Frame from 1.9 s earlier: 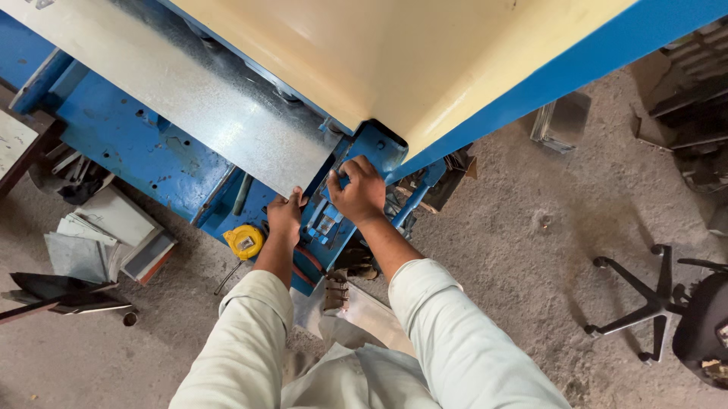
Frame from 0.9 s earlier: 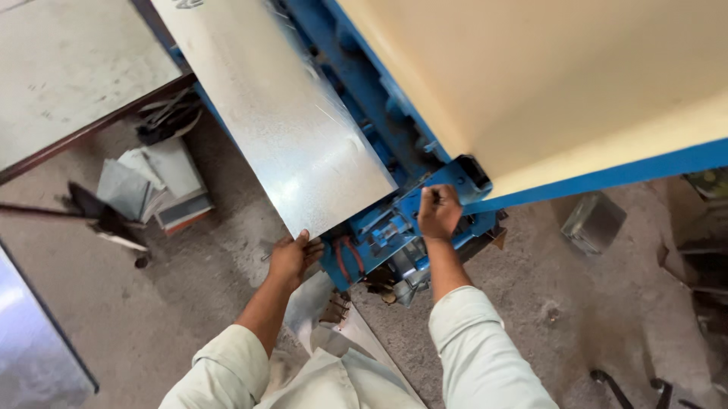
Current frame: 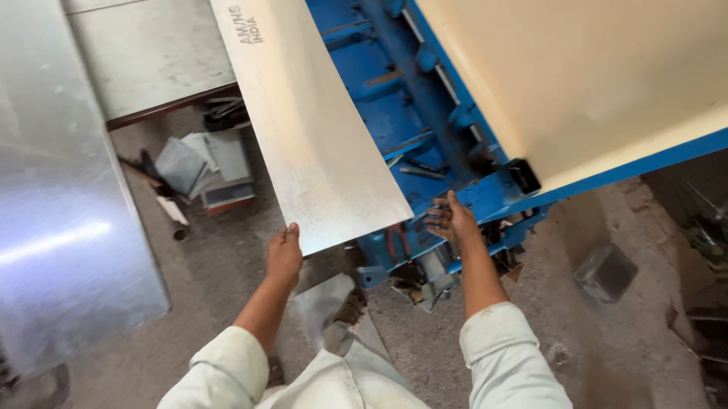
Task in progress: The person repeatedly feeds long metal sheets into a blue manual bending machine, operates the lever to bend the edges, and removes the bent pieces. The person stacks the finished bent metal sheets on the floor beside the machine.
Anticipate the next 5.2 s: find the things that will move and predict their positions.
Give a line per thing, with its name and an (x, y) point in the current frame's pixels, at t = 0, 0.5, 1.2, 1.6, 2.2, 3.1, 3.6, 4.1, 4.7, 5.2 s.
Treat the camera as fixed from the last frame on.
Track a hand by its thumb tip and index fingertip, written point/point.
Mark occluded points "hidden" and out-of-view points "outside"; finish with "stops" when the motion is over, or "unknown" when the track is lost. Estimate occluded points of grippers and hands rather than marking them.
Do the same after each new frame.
long galvanized metal sheet with printed logo: (305, 114) (252, 140) (271, 284) outside outside outside outside (359, 273) stops
left hand: (294, 223)/(303, 232) (274, 325)/(287, 328) outside outside outside outside outside outside outside outside
right hand: (450, 192)/(435, 202) (372, 261)/(370, 262) (443, 368)/(441, 367) outside outside outside outside outside outside outside

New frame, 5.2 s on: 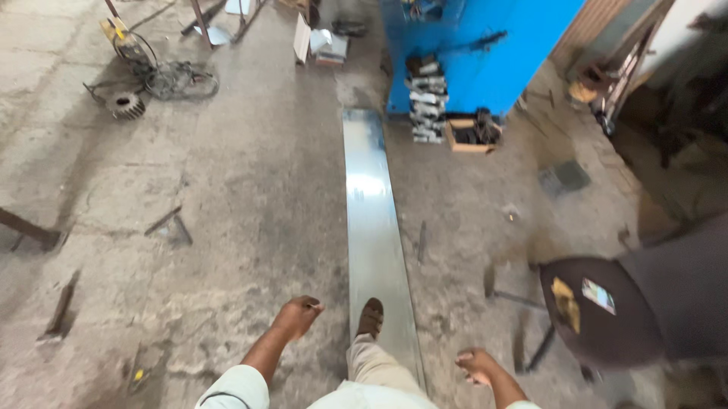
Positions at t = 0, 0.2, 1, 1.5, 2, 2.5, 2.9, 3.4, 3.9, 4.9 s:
left hand: (320, 307)/(315, 303) (330, 272)/(325, 269) (275, 123)/(272, 127) (282, 69)/(280, 75) (283, 18)/(279, 23) (269, 12)/(247, 8) (260, 14)/(252, 24) (346, 20)/(346, 30) (395, 33)/(393, 44) (395, 38)/(391, 45)
right hand: (450, 359)/(451, 355) (444, 294)/(445, 292) (359, 119)/(359, 120) (367, 73)/(368, 79) (346, 31)/(345, 38) (342, 40)/(344, 45) (350, 46)/(353, 51) (407, 17)/(407, 22) (420, 14)/(422, 17) (419, 9)/(420, 12)

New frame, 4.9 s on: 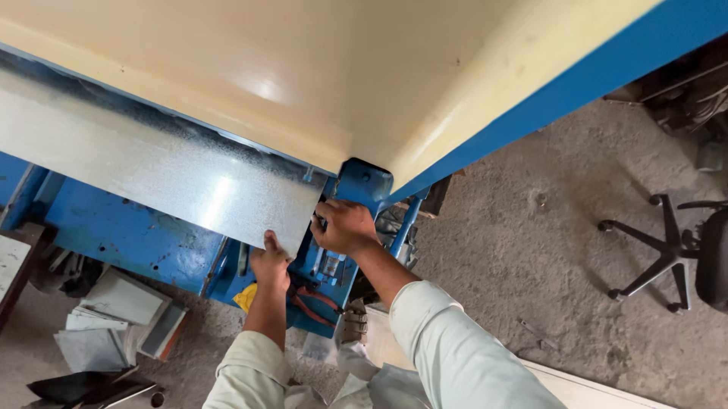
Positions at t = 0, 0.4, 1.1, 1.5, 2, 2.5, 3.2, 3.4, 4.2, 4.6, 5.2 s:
long galvanized metal sheet: (159, 159) (155, 165) (151, 168) (149, 166) (165, 166) (137, 167) (136, 172) (148, 177) (136, 178) (130, 180) (130, 176)
left hand: (268, 234)/(277, 243) (269, 233)/(278, 235) (262, 234)/(266, 235) (263, 237)/(271, 241) (267, 239)/(277, 247) (268, 238)/(278, 241) (272, 235)/(283, 237) (275, 236)/(286, 239) (275, 238)/(290, 243) stops

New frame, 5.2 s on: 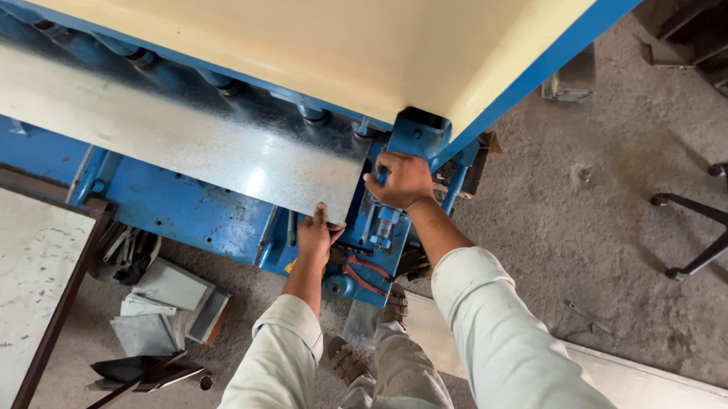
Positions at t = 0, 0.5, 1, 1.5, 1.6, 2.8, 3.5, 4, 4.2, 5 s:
long galvanized metal sheet: (182, 125) (192, 126) (196, 127) (221, 133) (222, 132) (198, 129) (253, 153) stops
left hand: (320, 204)/(334, 214) (319, 204)/(332, 213) (335, 217)/(337, 221) (333, 215)/(332, 211) (335, 212)/(334, 213) (348, 215)/(345, 211) (354, 208)/(360, 208) stops
right hand: (368, 178)/(384, 175) (368, 179)/(384, 176) (368, 179)/(383, 174) (369, 178)/(385, 174) (370, 179)/(385, 175) (374, 183)/(388, 174) (384, 180)/(397, 180) stops

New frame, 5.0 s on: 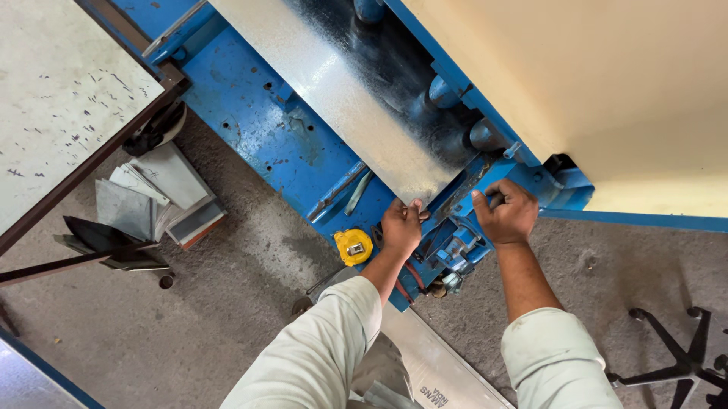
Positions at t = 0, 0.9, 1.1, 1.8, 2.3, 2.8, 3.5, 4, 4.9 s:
long galvanized metal sheet: (341, 89) (316, 61) (315, 60) (318, 60) (318, 53) (269, 75) (203, 129) (148, 140) (356, 403)
left hand: (417, 199)/(419, 200) (407, 197)/(403, 206) (408, 197)/(405, 203) (407, 196)/(405, 203) (411, 189)/(405, 198) (370, 239)/(363, 243) (315, 337)/(324, 330) (347, 382)/(354, 374) outside
right hand: (473, 191)/(487, 198) (468, 189)/(486, 194) (469, 189)/(485, 193) (468, 188)/(486, 194) (468, 192)/(483, 197) (484, 196)/(491, 202) (446, 268)/(438, 267) (392, 334)/(377, 335) outside

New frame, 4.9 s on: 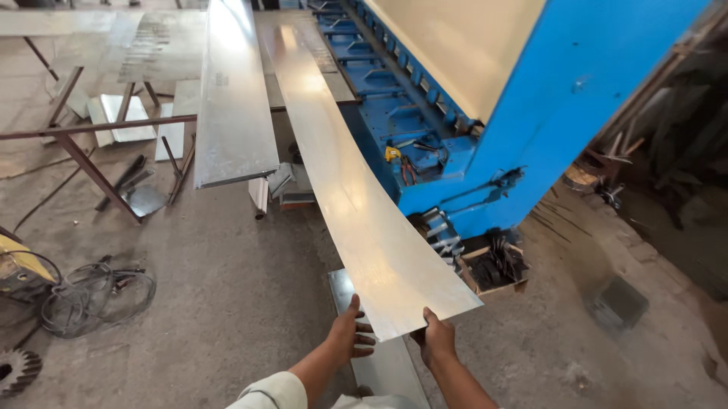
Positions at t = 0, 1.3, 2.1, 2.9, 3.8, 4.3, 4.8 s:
long galvanized metal sheet: (347, 182) outside outside outside outside stops
left hand: (357, 294)/(366, 313) outside outside outside outside outside outside
right hand: (426, 309)/(419, 312) outside outside outside unknown

